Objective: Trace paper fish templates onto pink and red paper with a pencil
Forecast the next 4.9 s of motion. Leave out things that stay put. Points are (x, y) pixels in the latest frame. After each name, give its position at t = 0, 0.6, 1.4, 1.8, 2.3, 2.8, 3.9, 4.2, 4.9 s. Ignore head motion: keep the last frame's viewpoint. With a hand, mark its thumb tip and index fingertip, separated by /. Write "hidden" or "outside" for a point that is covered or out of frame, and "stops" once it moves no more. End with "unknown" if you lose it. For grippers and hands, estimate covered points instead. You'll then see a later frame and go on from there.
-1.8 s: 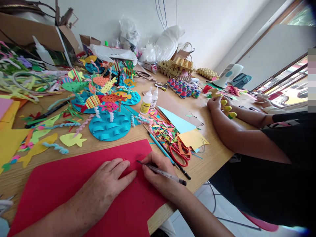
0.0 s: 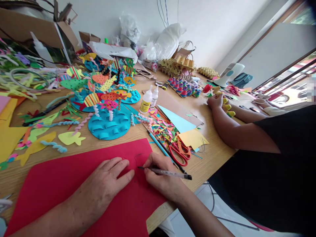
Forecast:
right hand: (149, 171)/(146, 173) (143, 164)/(139, 165) (146, 166)/(142, 167) (145, 166)/(141, 167) (149, 171)/(146, 173) (145, 169)/(141, 170) stops

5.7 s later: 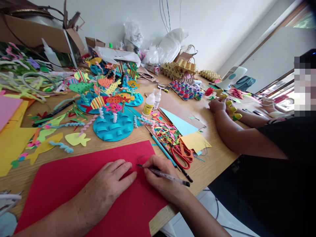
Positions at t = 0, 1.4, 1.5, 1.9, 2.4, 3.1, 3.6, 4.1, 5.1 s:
red paper sheet: (94, 189) (94, 189) (94, 189) (94, 189) (94, 189) (103, 203) (100, 206) (101, 206) (159, 180)
clear pen with black cap: (164, 175) (164, 175) (164, 175) (163, 174) (170, 171) (195, 212) (188, 234) outside outside
left hand: (116, 177)/(136, 174) (116, 177)/(135, 174) (116, 178)/(136, 174) (116, 178)/(135, 174) (116, 177)/(136, 174) (115, 167)/(125, 167) (108, 160)/(112, 150) (109, 160)/(110, 154) (111, 178)/(115, 144)
right hand: (147, 170)/(144, 173) (148, 170)/(144, 173) (148, 169)/(144, 172) (148, 171)/(144, 173) (151, 165)/(149, 166) (175, 184)/(166, 182) (171, 221)/(168, 214) (166, 227)/(163, 213) (204, 221)/(201, 198)

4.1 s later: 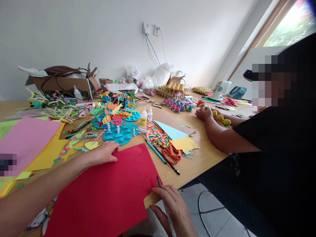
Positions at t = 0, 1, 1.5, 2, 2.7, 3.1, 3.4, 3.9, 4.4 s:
red paper sheet: (109, 186) (144, 160) (138, 172) (137, 165) (135, 168) (137, 165) stops
clear pen with black cap: (166, 209) (202, 213) (192, 159) (169, 136) (154, 174) (131, 195) (127, 202) (125, 204) (124, 204)
left hand: (114, 158)/(115, 154) (115, 151)/(117, 137) (94, 159)/(94, 149) (96, 186)/(94, 179) (96, 183)/(98, 184) (98, 190)/(97, 197) (97, 192)/(100, 195) (96, 190)/(101, 194) (97, 189)/(101, 194)
right hand: (154, 202)/(152, 191) (178, 190)/(179, 178) (177, 159)/(171, 150) (161, 138)/(160, 132) (139, 165)/(136, 163) (115, 192)/(112, 193) (113, 195)/(109, 198) (113, 195)/(108, 198) (112, 196)/(106, 198)

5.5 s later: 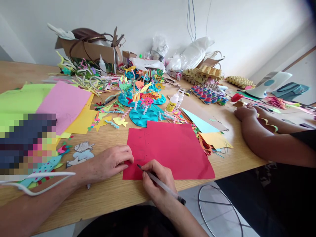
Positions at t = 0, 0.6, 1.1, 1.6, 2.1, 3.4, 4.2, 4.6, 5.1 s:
left hand: (127, 163)/(131, 167) (128, 164)/(134, 166) (128, 163)/(133, 167) (127, 164)/(135, 166) (128, 163)/(133, 167) (128, 164)/(134, 167) (129, 168)/(134, 167) stops
right hand: (146, 172)/(142, 173) (145, 173)/(139, 173) (146, 180)/(141, 184) (144, 172)/(139, 173) (146, 179)/(141, 182) (145, 180)/(142, 183) (144, 177)/(140, 178) (144, 177)/(138, 178) (144, 177)/(137, 180)

